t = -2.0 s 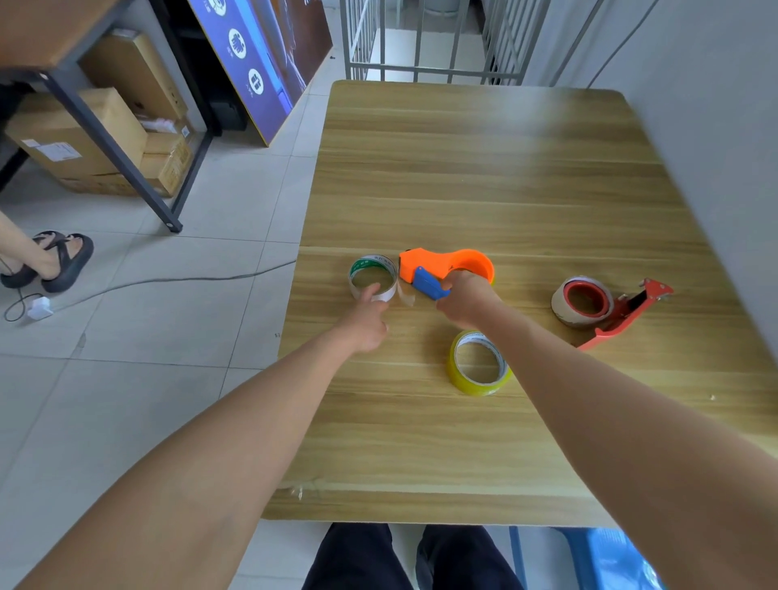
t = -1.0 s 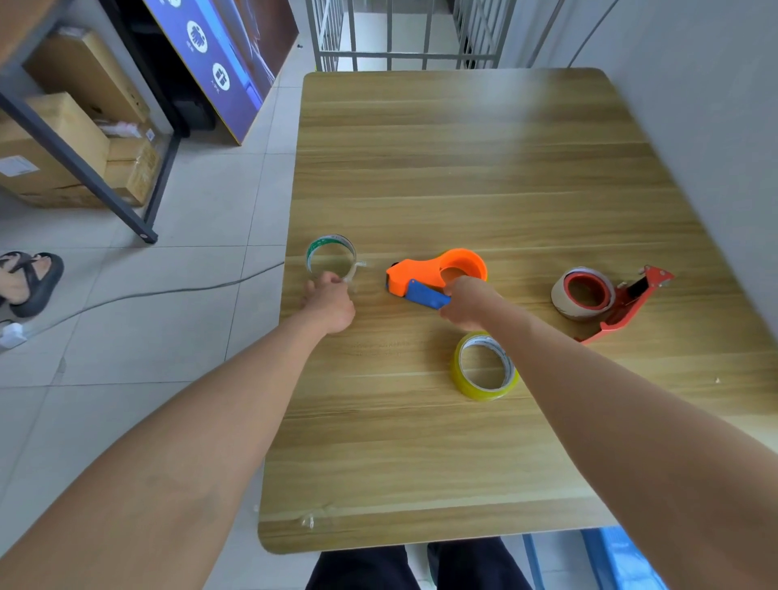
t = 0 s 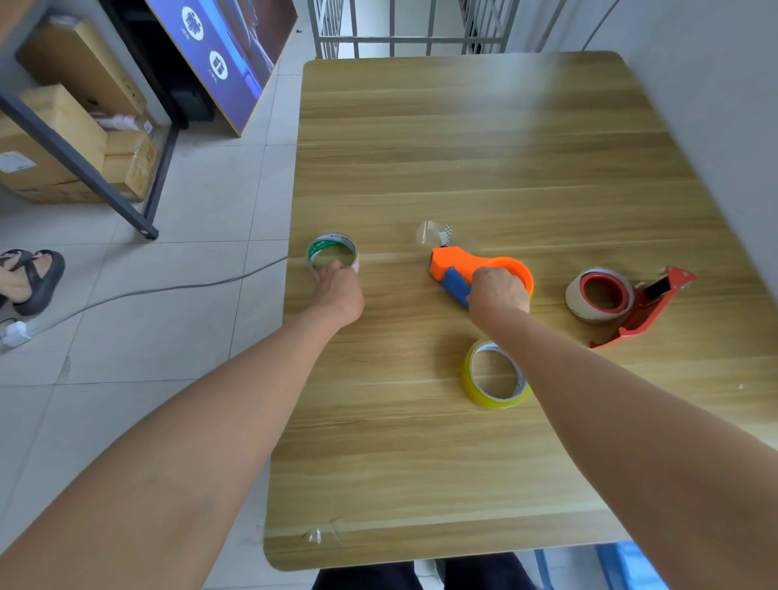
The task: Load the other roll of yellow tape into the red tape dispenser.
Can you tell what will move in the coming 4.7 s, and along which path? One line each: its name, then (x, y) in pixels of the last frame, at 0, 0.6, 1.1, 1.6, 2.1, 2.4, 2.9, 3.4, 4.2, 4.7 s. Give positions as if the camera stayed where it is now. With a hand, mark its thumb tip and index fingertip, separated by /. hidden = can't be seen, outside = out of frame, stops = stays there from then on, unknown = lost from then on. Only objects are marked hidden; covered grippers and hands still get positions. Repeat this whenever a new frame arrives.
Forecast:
red tape dispenser: (639, 303) (639, 303) (639, 303) (639, 303) (639, 303) (640, 316) (696, 271) (753, 239) outside (753, 317)
thin beige tape roll: (599, 296) (599, 296) (599, 296) (599, 296) (602, 288) (604, 299) (673, 260) (712, 233) (641, 328) (621, 337)
left hand: (348, 289)/(345, 276) (428, 250)/(429, 239) (529, 240)/(530, 230) (646, 291)/(639, 288) (617, 313)/(614, 295) (607, 315)/(608, 321) (678, 283)/(673, 294) (730, 247)/(710, 260) (627, 347)/(608, 345) (599, 352)/(610, 354)
right hand: (486, 295)/(485, 288) (486, 251)/(496, 255) (593, 236)/(587, 252) (756, 275)/(714, 295) (758, 292)/(710, 313) (729, 301)/(690, 326) outside/(701, 280) (763, 233)/(730, 237) outside (758, 316)/(774, 317)

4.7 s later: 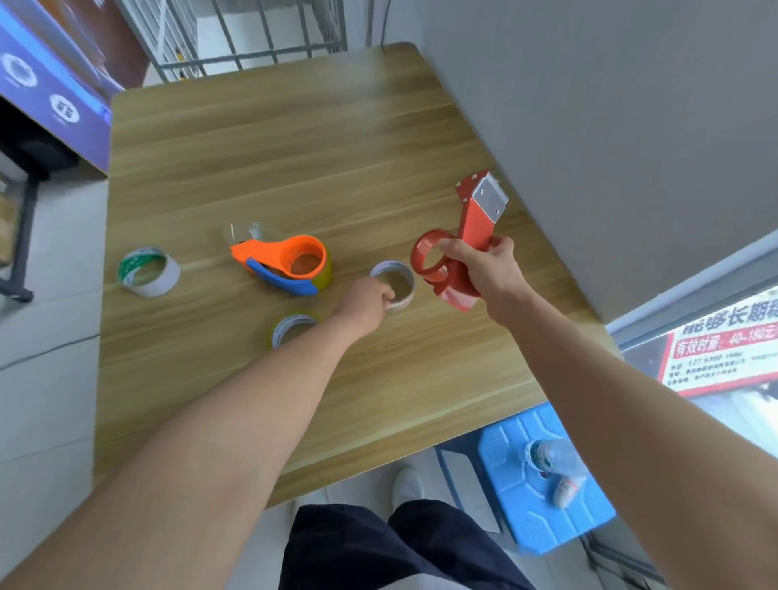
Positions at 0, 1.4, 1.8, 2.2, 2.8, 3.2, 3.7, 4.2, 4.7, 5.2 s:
red tape dispenser: (464, 243) (350, 249) (269, 188) (143, 151) (56, 194) (33, 210) outside (93, 250) (83, 268) (74, 274)
thin beige tape roll: (391, 283) hidden (353, 302) stops
yellow tape roll: (295, 332) (283, 292) (194, 201) (128, 191) (100, 224) (70, 233) (48, 247) (87, 216) (85, 232) (80, 234)
left hand: (379, 300)/(394, 301) (273, 297)/(272, 290) (165, 196)/(171, 194) (75, 175)/(91, 175) (67, 167)/(40, 213) (50, 184)/(43, 203) outside/(75, 199) (24, 216)/(45, 179) (41, 212)/(37, 203) (46, 219)/(17, 211)
right hand: (437, 241)/(479, 240) (319, 257)/(376, 233) (236, 207)/(303, 173) (124, 181)/(188, 127) (42, 228)/(94, 168) (22, 264)/(64, 205) outside/(20, 256) (133, 310)/(93, 273) (145, 292)/(88, 256) (148, 304)/(74, 265)

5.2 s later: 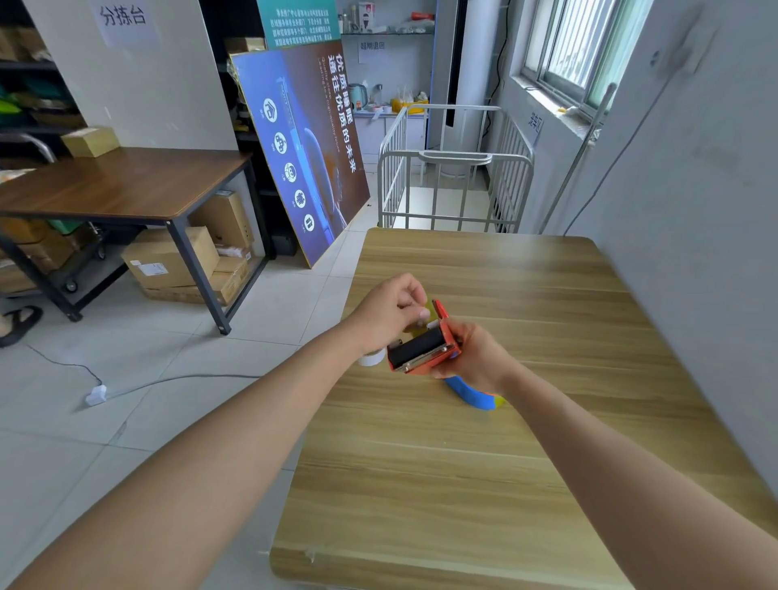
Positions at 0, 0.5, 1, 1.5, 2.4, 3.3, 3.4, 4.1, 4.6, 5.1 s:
red tape dispenser: (427, 344) (419, 371) (420, 379) (438, 403) (450, 411) (438, 378) (441, 379) (433, 375) (439, 398) (446, 431)
yellow tape roll: (421, 321) hidden hidden hidden hidden (459, 425) (463, 426) (463, 417) (480, 425) (495, 433)
left hand: (427, 311)/(423, 305) (401, 313)/(405, 299) (379, 326)/(387, 316) (381, 321)/(372, 304) (385, 309)/(384, 295) (424, 374)/(440, 356) (427, 380)/(442, 361) (413, 361)/(421, 352) (414, 394)/(422, 387) (426, 435)/(419, 413)
right hand: (434, 375)/(422, 339) (430, 404)/(418, 376) (421, 417)/(415, 393) (440, 440)/(434, 425) (434, 417)/(440, 414) (442, 391)/(433, 380) (443, 393)/(437, 383) (435, 383)/(434, 375) (444, 406)/(451, 402) (451, 447)/(453, 443)

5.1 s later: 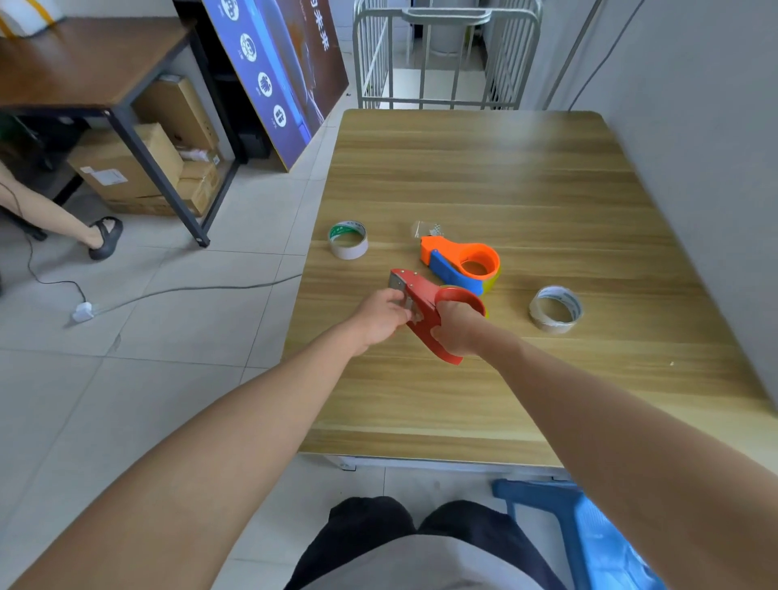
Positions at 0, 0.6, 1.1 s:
red tape dispenser: (432, 313) (426, 324) (417, 307)
yellow tape roll: (483, 311) (473, 328) (458, 317)
left hand: (409, 316)/(403, 297) (405, 333)/(398, 306) (389, 330)/(387, 304)
right hand: (436, 327)/(439, 324) (431, 338)/(439, 325) (416, 327)/(425, 308)

